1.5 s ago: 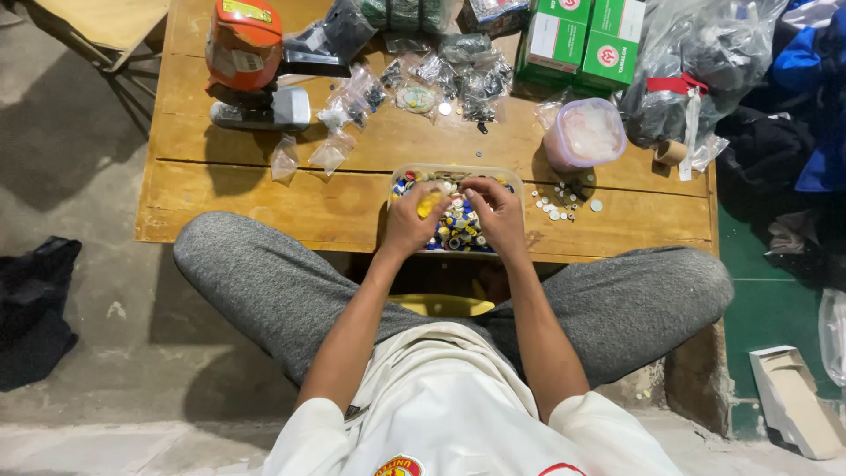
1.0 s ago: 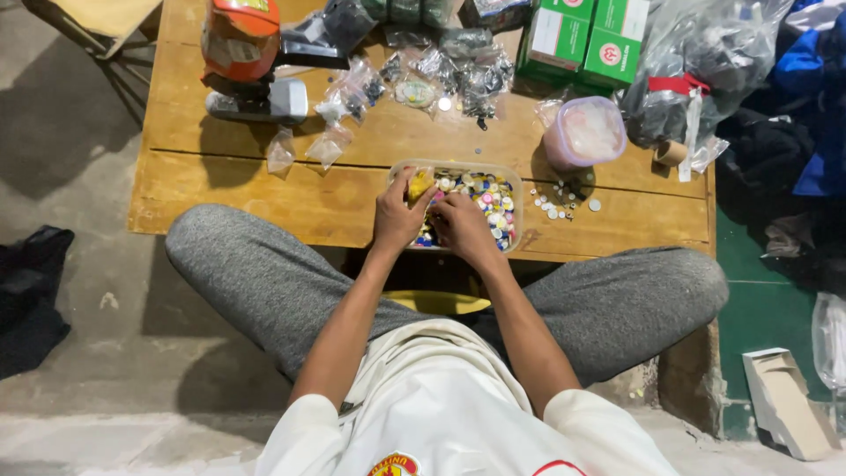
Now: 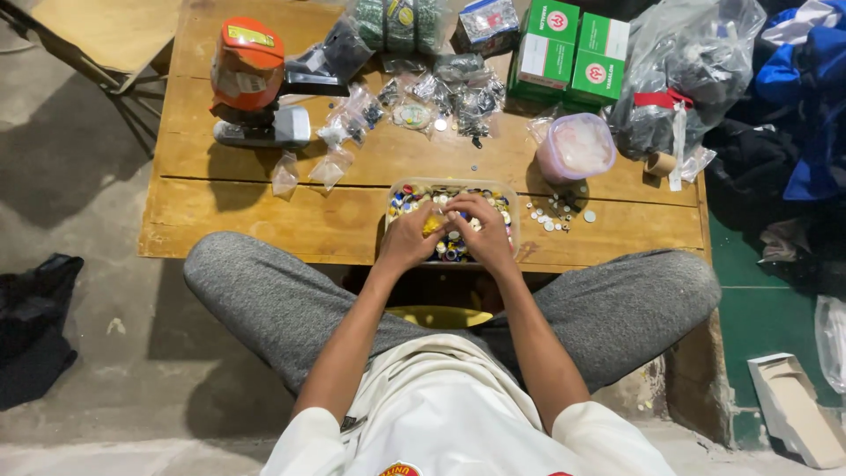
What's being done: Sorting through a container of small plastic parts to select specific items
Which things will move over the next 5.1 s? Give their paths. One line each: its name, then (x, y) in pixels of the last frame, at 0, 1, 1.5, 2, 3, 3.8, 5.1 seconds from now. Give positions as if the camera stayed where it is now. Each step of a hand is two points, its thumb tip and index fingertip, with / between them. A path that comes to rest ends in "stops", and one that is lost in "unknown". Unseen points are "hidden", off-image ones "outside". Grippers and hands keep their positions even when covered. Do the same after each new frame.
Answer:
small clear bag of yellow buttons: (434, 223) (408, 210) (411, 207) (413, 208) (417, 210) (423, 214) (416, 213)
left hand: (452, 231)/(440, 215) (422, 199)/(413, 193) (424, 198)/(416, 193) (425, 200)/(417, 202) (432, 202)/(423, 200) (443, 206)/(431, 206) (433, 203)/(423, 200)
right hand: (450, 212)/(444, 209) (425, 243)/(423, 227) (463, 215)/(455, 200) (465, 203)/(457, 191) (482, 223)/(467, 200) (467, 213)/(460, 206) (437, 236)/(425, 224)

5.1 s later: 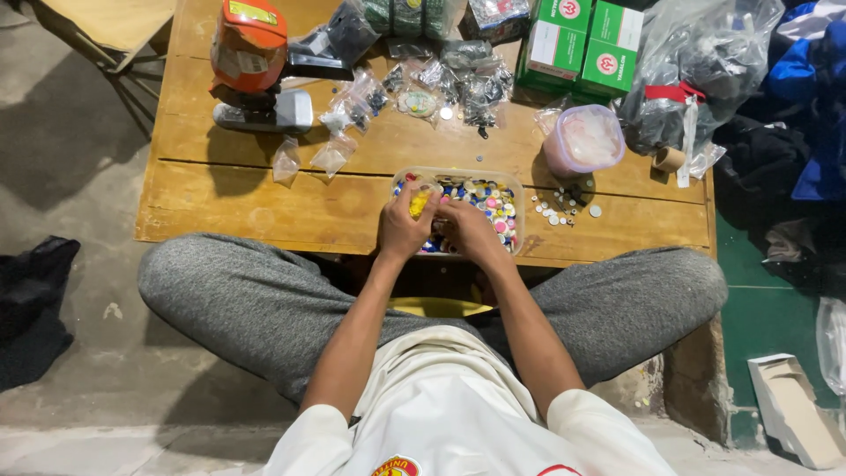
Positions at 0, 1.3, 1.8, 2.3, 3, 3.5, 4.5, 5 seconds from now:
small clear bag of yellow buttons: (420, 202) (426, 203) (437, 207) (436, 209) (419, 201) (430, 197) stops
left hand: (438, 192)/(428, 189) (446, 198)/(434, 193) (454, 209)/(445, 200) (454, 216)/(444, 201) (439, 197)/(422, 194) (446, 206)/(432, 186) (450, 201)/(427, 200) (448, 204)/(437, 184)
right hand: (440, 226)/(429, 215) (462, 203)/(462, 194) (469, 201)/(466, 192) (464, 198)/(456, 190) (427, 233)/(424, 220) (454, 210)/(445, 197) (469, 206)/(466, 189) (464, 206)/(461, 195)

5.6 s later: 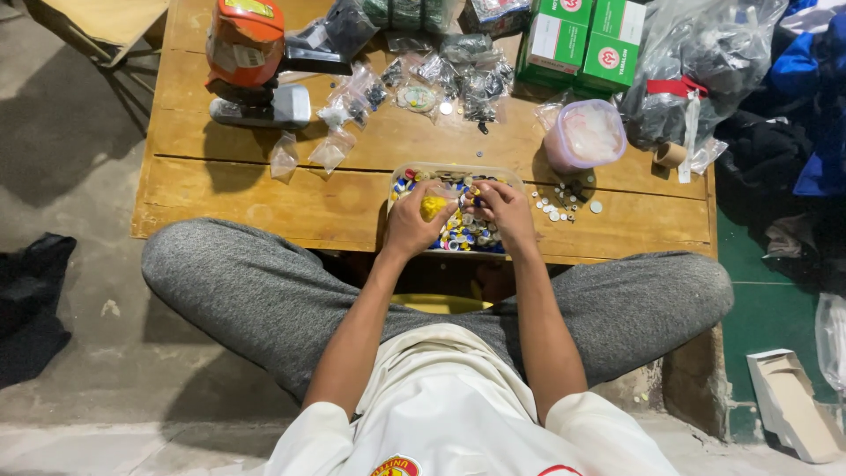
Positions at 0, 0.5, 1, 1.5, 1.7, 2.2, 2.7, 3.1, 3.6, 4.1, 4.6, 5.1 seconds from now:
left hand: (456, 209)/(442, 187) (457, 208)/(445, 194) (461, 220)/(454, 205) (453, 204)/(444, 200) (457, 203)/(447, 195) (452, 205)/(441, 197) (457, 209)/(445, 199) (455, 206)/(448, 196) (450, 225)/(453, 208) stops
right hand: (478, 187)/(472, 181) (469, 196)/(471, 187) (457, 203)/(454, 193) (481, 203)/(472, 184) (477, 198)/(471, 183) (488, 188)/(484, 179) (483, 192)/(483, 178) (476, 204)/(470, 191) (457, 207)/(457, 192) (449, 212)/(450, 203) (459, 203)/(454, 197) (458, 203)/(457, 198)

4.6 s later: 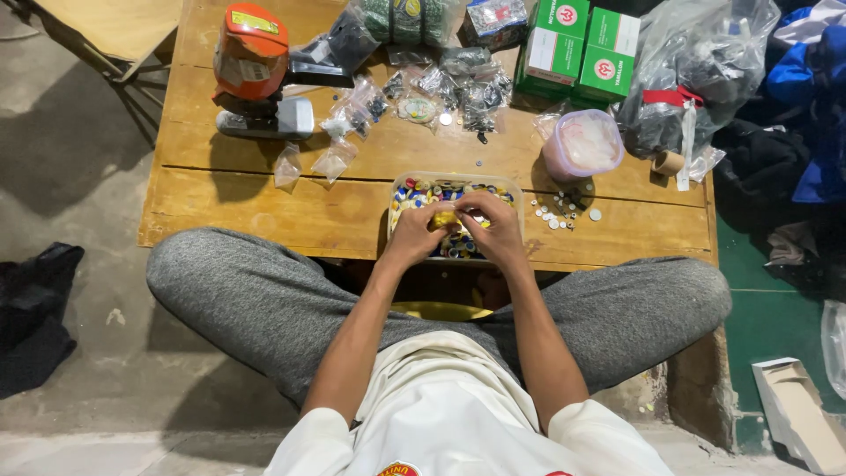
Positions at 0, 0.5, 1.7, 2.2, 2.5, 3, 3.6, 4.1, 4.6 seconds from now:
small clear bag of yellow buttons: (444, 217) (445, 215) (447, 212) (434, 201) stops
left hand: (453, 230)/(459, 209) (452, 230)/(457, 211) (455, 228)/(448, 215) (452, 211)/(440, 191) stops
right hand: (458, 210)/(454, 205) (457, 211)/(456, 205) (462, 207)/(458, 200) (460, 227)/(461, 203) (461, 218)/(456, 204) (473, 203)/(470, 191) (472, 196)/(471, 188) (484, 188)/(474, 186) (480, 209)/(474, 188)

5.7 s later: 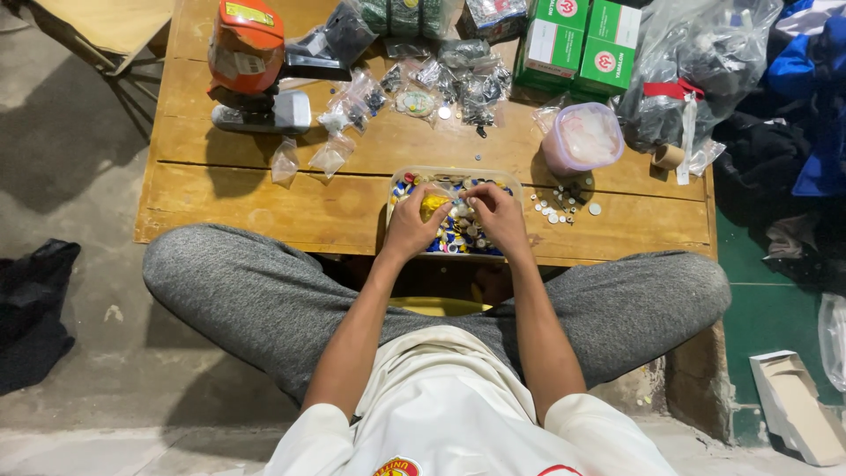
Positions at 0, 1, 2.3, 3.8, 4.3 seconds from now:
right hand: (467, 202)/(461, 193) (476, 191)/(473, 183) (475, 198)/(476, 185) (476, 187)/(472, 180) (447, 225)/(444, 201)

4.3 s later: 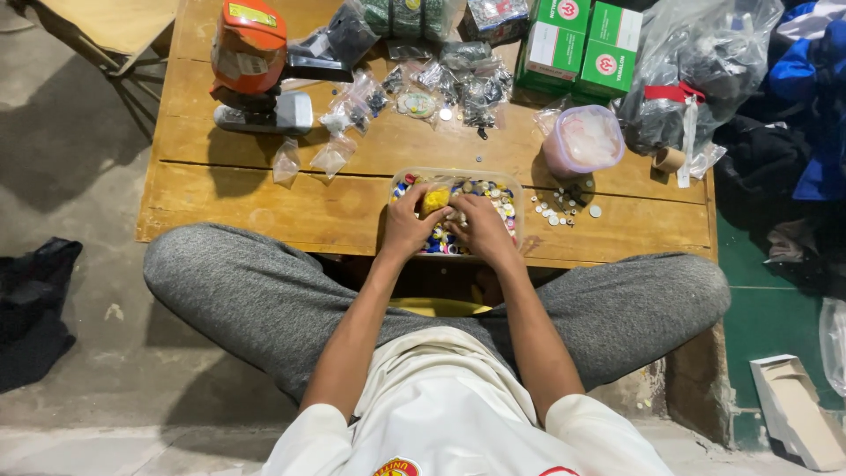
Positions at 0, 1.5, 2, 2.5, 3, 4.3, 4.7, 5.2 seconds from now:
left hand: (450, 211)/(436, 188) (446, 204)/(437, 184) (454, 208)/(444, 192) (458, 221)/(457, 202) (459, 212)/(450, 203) (441, 195)/(436, 188) (445, 206)/(430, 180) (439, 204)/(428, 182)
right hand: (449, 226)/(445, 202) (467, 202)/(466, 185) (462, 207)/(459, 200) (455, 204)/(457, 195) (551, 230)/(546, 213) (617, 295)/(606, 325) (482, 202)/(473, 193) (467, 227)/(466, 220)

